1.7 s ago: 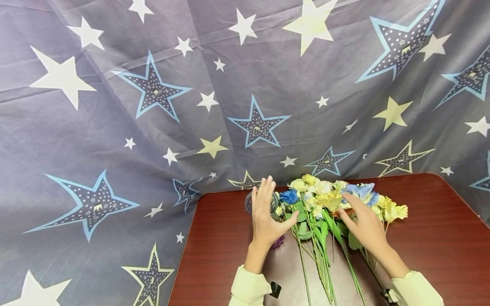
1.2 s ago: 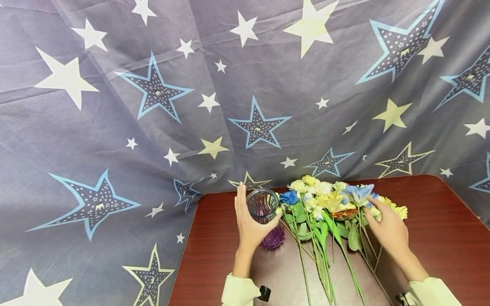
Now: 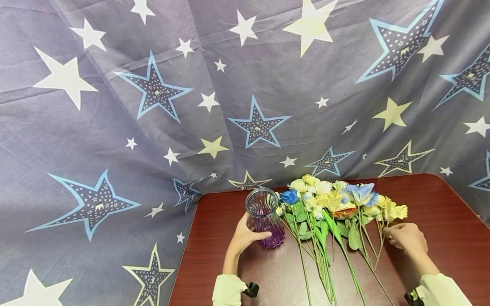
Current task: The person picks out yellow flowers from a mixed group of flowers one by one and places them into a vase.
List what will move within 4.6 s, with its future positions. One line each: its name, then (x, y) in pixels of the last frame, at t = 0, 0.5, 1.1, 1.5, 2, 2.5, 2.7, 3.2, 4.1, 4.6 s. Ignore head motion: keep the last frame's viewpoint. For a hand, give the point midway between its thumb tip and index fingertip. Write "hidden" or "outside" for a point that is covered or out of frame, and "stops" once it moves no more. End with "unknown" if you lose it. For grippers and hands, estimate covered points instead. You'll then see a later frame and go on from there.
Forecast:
large ruffled yellow flower: (393, 212) (393, 212) (393, 212) (393, 210) (393, 211) (393, 211) (392, 210) (395, 208) (394, 201) (399, 195)
right hand: (378, 230) (375, 234) (373, 234) (373, 235) (372, 236) (373, 236) (374, 235) (378, 232) (378, 227) (384, 221)

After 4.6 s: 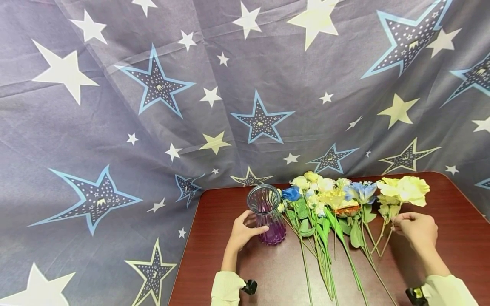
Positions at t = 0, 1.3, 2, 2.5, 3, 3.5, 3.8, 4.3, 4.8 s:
large ruffled yellow flower: (403, 194) (389, 162) (377, 151) (366, 141) (353, 136) (335, 129) (322, 129) (310, 124) (300, 127)
right hand: (386, 220) (374, 188) (363, 179) (356, 170) (347, 164) (335, 156) (324, 156) (310, 151) (295, 157)

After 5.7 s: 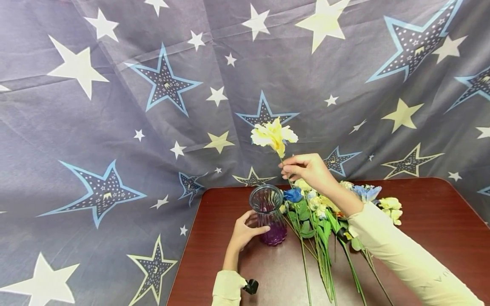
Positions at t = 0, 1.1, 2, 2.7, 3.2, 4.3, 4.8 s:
large ruffled yellow flower: (275, 139) (275, 150) (257, 170) (247, 179) (246, 182) (246, 194) (247, 195)
right hand: (274, 166) (263, 175) (254, 191) (252, 199) (252, 202) (253, 207) (255, 206)

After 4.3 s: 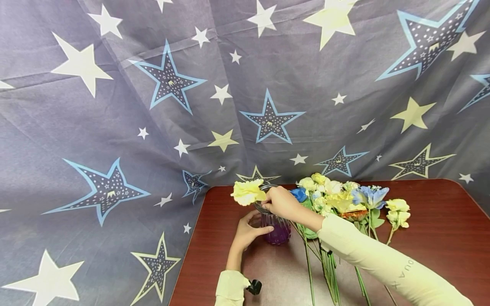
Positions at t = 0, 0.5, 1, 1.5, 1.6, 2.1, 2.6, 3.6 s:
right hand: (257, 207) (259, 206) (261, 203) (269, 185) (274, 180) (322, 164) (363, 180) (385, 227)

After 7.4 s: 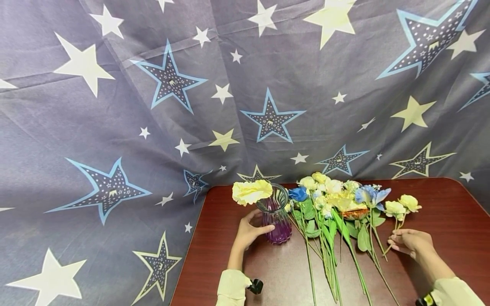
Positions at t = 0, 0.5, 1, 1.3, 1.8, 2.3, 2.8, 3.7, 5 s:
yellow rose sprig with two blooms: hidden hidden hidden (403, 187) (393, 184) (386, 184) (381, 173) (359, 143) (313, 137)

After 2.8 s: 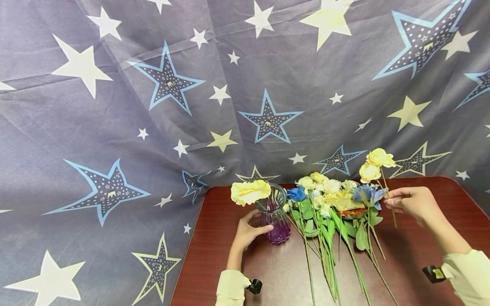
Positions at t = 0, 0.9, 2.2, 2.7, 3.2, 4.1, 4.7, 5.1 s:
yellow rose sprig with two blooms: (378, 173) (356, 143) (311, 137) (295, 143) (286, 148) (283, 153) (275, 161) (275, 165)
right hand: (376, 200) (345, 170) (303, 164) (286, 169) (278, 174) (273, 175) (270, 182) (269, 185)

